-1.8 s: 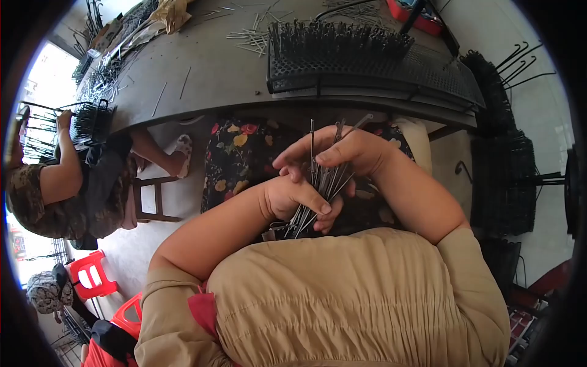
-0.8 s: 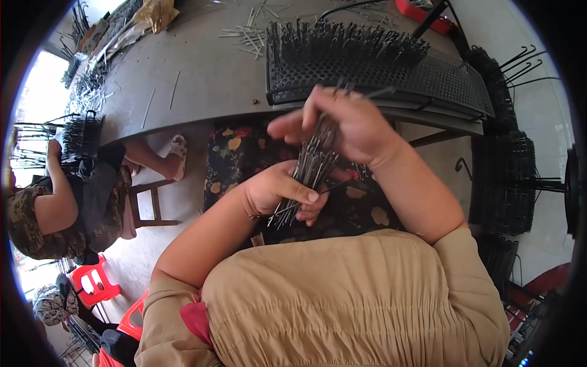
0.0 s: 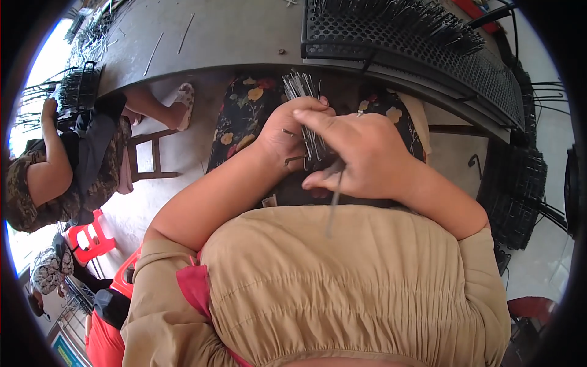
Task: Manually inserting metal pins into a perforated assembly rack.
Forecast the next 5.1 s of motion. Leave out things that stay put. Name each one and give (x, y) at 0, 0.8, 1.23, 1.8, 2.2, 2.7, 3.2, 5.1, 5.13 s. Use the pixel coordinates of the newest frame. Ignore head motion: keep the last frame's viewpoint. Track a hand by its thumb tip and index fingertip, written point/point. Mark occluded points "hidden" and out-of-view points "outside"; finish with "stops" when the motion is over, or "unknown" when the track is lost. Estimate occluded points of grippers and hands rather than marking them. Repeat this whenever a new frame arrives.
bundle of metal pins: (305, 112) (299, 116) (290, 99) (324, 117) (326, 107) (349, 115) (371, 102) (414, 79) (414, 78)
metal pin: (335, 202) (418, 112) (389, 102) (361, 95) (347, 67) hidden hidden hidden hidden
left hand: (323, 99)/(324, 106) (311, 97)/(312, 100) (306, 96)/(310, 100) (347, 133)/(340, 106) (339, 111)/(340, 96) (369, 136)/(373, 115) (391, 133)/(389, 122) (430, 101)/(428, 101) (430, 102)/(428, 102)
right hand: (311, 180)/(301, 122) (363, 83)/(356, 105) (319, 134)/(322, 131) (335, 102)/(321, 96) (329, 115)/(335, 73) (353, 92)/(353, 57) (432, 87)/(439, 69) (482, 51)/(506, 50) (481, 51)/(505, 50)

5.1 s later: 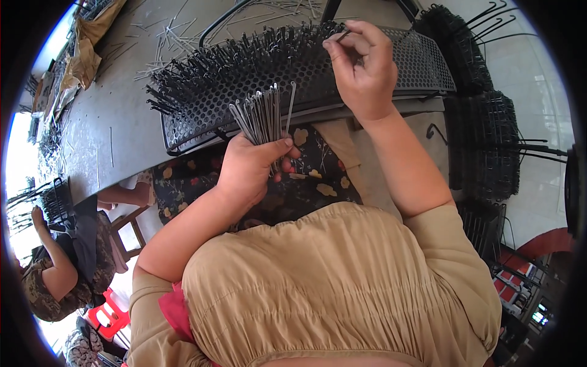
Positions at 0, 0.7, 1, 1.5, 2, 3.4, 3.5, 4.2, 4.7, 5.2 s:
bundle of metal pins: (263, 126) (264, 122) (268, 122) (266, 121) (268, 124) (265, 128) (264, 127) (173, 180) (168, 174) (162, 172)
metal pin: (291, 106) (292, 103) (327, 75) (333, 33) hidden hidden hidden hidden hidden hidden
metal pin: hidden hidden hidden hidden hidden (291, 113) (290, 112) (152, 91) hidden hidden
left hand: (288, 139)/(289, 139) (290, 138)/(290, 137) (294, 142)/(296, 135) (290, 139)/(289, 129) (291, 140)/(295, 132) (286, 144)/(287, 144) (285, 144)/(286, 144) (193, 186)/(193, 176) (186, 180)/(186, 176) (178, 178)/(182, 170)
right hand: (331, 43)/(355, 21) (330, 63)/(329, 51) (332, 62)/(347, 33) (333, 37)/(338, 15) (290, 128)/(288, 123) (341, 43)/(353, 29) (339, 42)/(343, 35) (159, 101)/(146, 75) (155, 109)/(146, 110) (164, 145)/(160, 134)

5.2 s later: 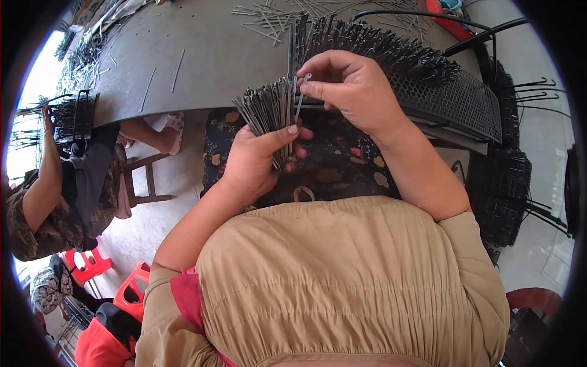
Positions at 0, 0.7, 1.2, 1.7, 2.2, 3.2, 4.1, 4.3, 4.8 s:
bundle of metal pins: (272, 113) (270, 116) (266, 115) (272, 116) (271, 115) (277, 118) (281, 120) (278, 119) (293, 112)
metal pin: (301, 97) (310, 54) hidden hidden hidden hidden hidden hidden hidden
left hand: (295, 126)/(296, 120) (290, 130)/(290, 123) (289, 129)/(289, 127) (295, 129)/(294, 129) (294, 128)/(293, 127) (298, 133)/(298, 129) (301, 134)/(302, 131) (302, 133)/(304, 128) (317, 128)/(317, 122)
right hand: (305, 85)/(300, 72) (320, 49)/(319, 43) (341, 37)/(353, 22) (332, 32)/(342, 21) (327, 44)/(331, 40) (337, 39)/(345, 33) (346, 45)/(352, 35) (324, 90)/(325, 76) (361, 45)/(377, 25)

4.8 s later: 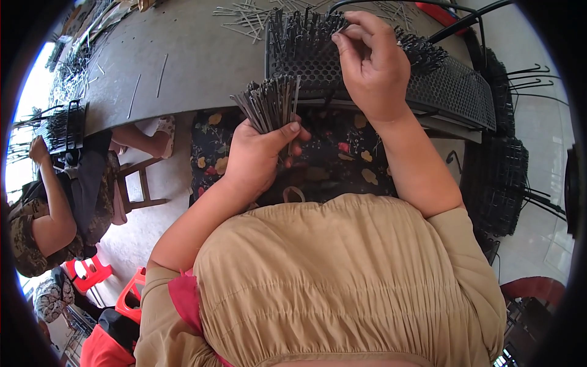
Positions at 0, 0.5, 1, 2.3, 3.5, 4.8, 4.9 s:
bundle of metal pins: (272, 109) (274, 107) (285, 109) (281, 112) (284, 116) (272, 118) (272, 117)
few metal pins: hidden hidden hidden hidden (324, 106) (392, 51) (389, 50)
left hand: (297, 124)/(298, 118) (299, 120)/(300, 116) (305, 124)/(307, 114) (306, 128)/(303, 125) (312, 133)/(310, 128) (299, 129)/(297, 129) (300, 129)/(298, 128)
right hand: (337, 36)/(350, 13) (324, 66)/(320, 53) (352, 35)/(368, 21) (357, 39)/(353, 31) (330, 92)/(328, 77) (422, 47)/(428, 43) (419, 49)/(427, 44)

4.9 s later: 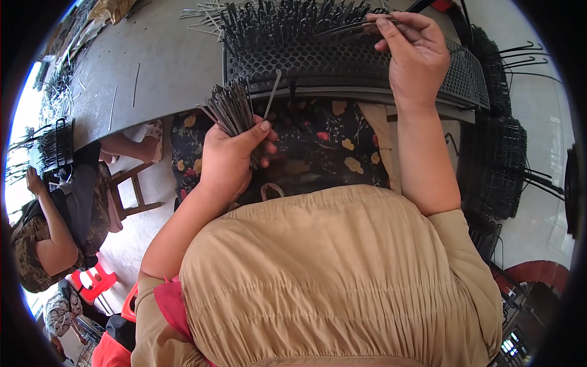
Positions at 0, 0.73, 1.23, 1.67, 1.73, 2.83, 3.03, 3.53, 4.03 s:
bundle of metal pins: (235, 114) (238, 114) (238, 111) (237, 111) (237, 111) (287, 93) (281, 94) (281, 91) (280, 97)
few metal pins: (353, 28) (335, 18) (321, 22) (317, 22) (317, 22) hidden hidden hidden hidden
few metal pins: hidden hidden hidden hidden hidden hidden hidden (325, 82) (370, 47)
left hand: (265, 123)/(264, 122) (268, 123)/(266, 123) (269, 124)/(267, 122) (267, 123)/(266, 122) (267, 123)/(266, 122) (311, 105)/(314, 100) (304, 108)/(306, 105) (310, 109)/(313, 93) (309, 116)/(306, 115)
right hand: (388, 22)/(396, 16) (351, 4)/(357, 3) (332, 11)/(338, 8) (330, 21)/(320, 11) (332, 21)/(322, 12) (362, 21)/(377, 1) (350, 28)/(346, 22) (323, 74)/(322, 59) (388, 34)/(398, 25)

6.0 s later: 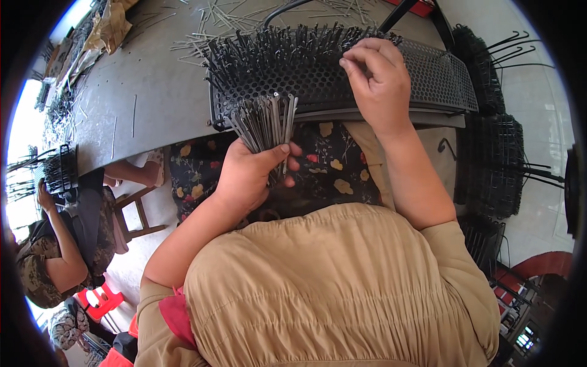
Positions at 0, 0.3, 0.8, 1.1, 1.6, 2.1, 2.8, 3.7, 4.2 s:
bundle of metal pins: (266, 128) (230, 106) (258, 122) (273, 127) (277, 129) (281, 127) (283, 128) (285, 125) (288, 127)
few metal pins: hidden hidden (285, 105) (304, 116) (341, 94) (353, 64) (367, 55) (389, 45) (373, 54)
left hand: (287, 147)/(290, 137) (252, 102)/(262, 96) (282, 135)/(285, 134) (297, 144)/(303, 138) (298, 146)/(301, 147) (302, 145)/(305, 146) (307, 144)/(310, 144) (307, 143)/(309, 135) (307, 144)/(313, 140)
right hand: (349, 57)/(351, 54) (284, 142)/(291, 130) (292, 102)/(295, 91) (307, 120)/(307, 117) (357, 74)/(368, 59) (359, 59)/(360, 55) (367, 55)/(371, 44) (386, 51)/(402, 38) (375, 56)/(381, 44)

